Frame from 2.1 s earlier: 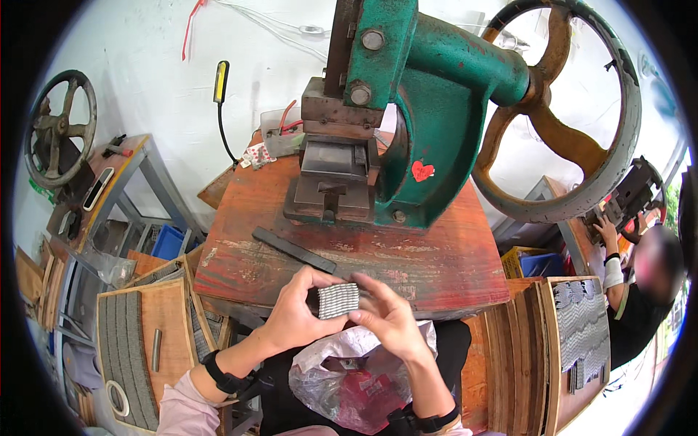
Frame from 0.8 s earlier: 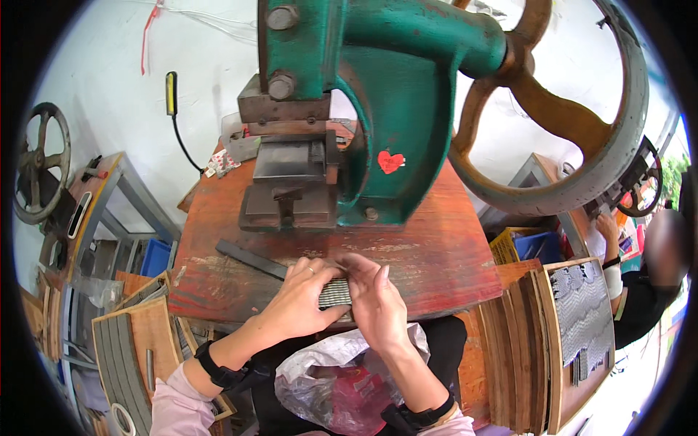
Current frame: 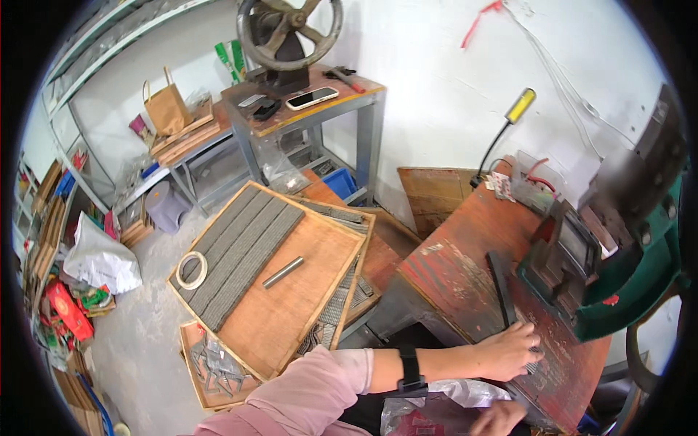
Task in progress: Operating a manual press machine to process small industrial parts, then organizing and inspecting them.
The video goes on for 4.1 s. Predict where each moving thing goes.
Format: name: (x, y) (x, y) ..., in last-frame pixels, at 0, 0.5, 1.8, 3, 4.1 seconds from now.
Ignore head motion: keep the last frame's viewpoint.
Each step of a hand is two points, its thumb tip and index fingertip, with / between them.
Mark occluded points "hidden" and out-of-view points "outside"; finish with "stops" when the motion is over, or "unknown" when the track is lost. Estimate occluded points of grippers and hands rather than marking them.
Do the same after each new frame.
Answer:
stack of small gray metal parts: (533, 363) hidden (518, 350) (522, 368) (523, 368)
steel cylindrical rod: (282, 272) (282, 272) (561, 413) (570, 344) (566, 354)
left hand: (521, 375)/(541, 356) (520, 381)/(542, 369) (516, 364)/(536, 338) (517, 376)/(530, 350) (517, 376)/(529, 351)
right hand: (487, 402)/(493, 396) (384, 382)/(390, 372) (536, 414)/(547, 405) (549, 353)/(565, 345) (541, 366)/(556, 358)

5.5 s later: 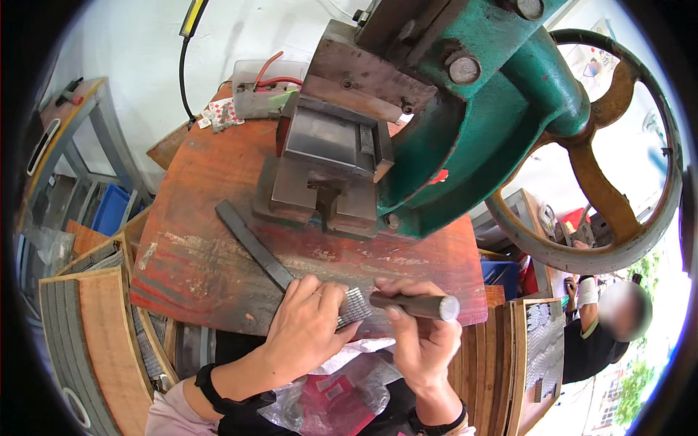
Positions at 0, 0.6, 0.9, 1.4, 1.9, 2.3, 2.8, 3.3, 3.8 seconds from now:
stack of small gray metal parts: (351, 307) (355, 308) (348, 307) (347, 299) (342, 296) (337, 305) (325, 298) (334, 297) (336, 302)
steel cylindrical rod: (414, 304) (402, 288) (416, 299) (401, 369) (276, 405) (101, 365) (105, 369) (110, 373) (110, 373)
left hand: (351, 327)/(343, 300) (350, 328)/(343, 297) (350, 328)/(344, 295) (362, 318)/(348, 275) (274, 400)/(272, 385) (90, 338)/(100, 344) (127, 344)/(117, 332) (335, 323)/(331, 263) (333, 332)/(317, 259)
right hand: (387, 308)/(395, 288) (367, 289)/(380, 270) (397, 302)/(404, 288) (392, 368)/(402, 350) (272, 409)/(281, 381) (342, 342)/(354, 294) (336, 318)/(331, 282) (340, 318)/(349, 262) (343, 345)/(345, 303)

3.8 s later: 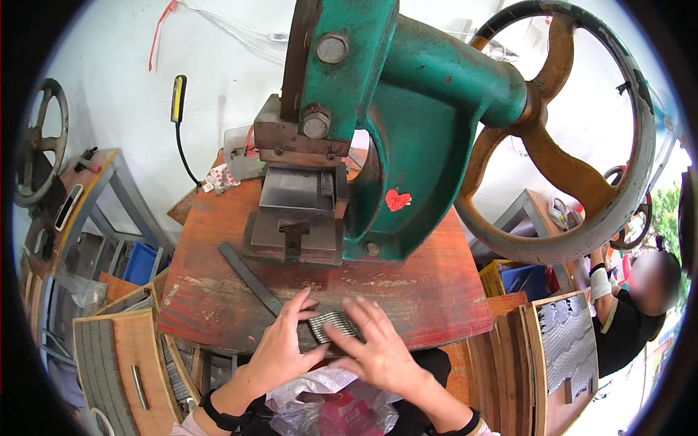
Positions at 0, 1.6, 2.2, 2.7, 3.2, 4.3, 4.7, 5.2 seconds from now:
stack of small gray metal parts: (330, 326) outside outside outside outside hidden hidden hidden
right hand: (337, 362)/(331, 323) outside outside outside outside (374, 383)/(386, 371) (358, 384)/(370, 370) (357, 379)/(364, 365)

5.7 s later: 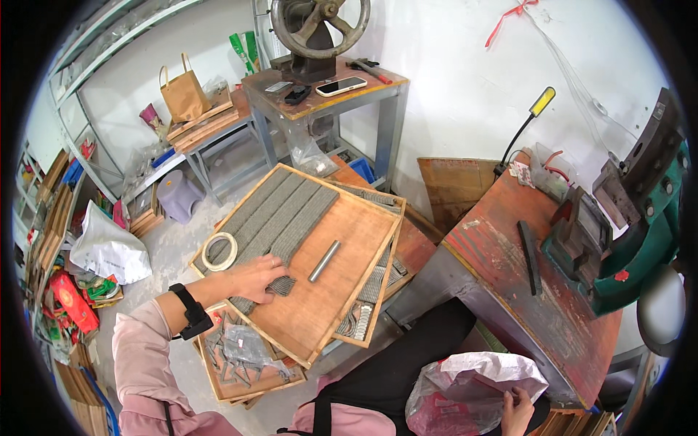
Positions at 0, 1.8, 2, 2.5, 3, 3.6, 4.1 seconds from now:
stack of small gray metal parts: (280, 286) (562, 332) (564, 329) (561, 329) (594, 278) (590, 221) (596, 219)
white and clear plastic bag: (472, 393) (503, 378) stops
left hand: (272, 296)/(286, 276) (541, 339)/(568, 313) (540, 342)/(573, 308) (537, 339)/(568, 305) (567, 291)/(588, 239) (553, 221)/(556, 191) (523, 257)/(532, 244)
right hand: (510, 391)/(517, 389) (548, 347)/(578, 316) (556, 344)/(579, 318) (549, 348)/(572, 319) (576, 299)/(607, 273) (589, 234)/(611, 232) (581, 289)/(606, 276)

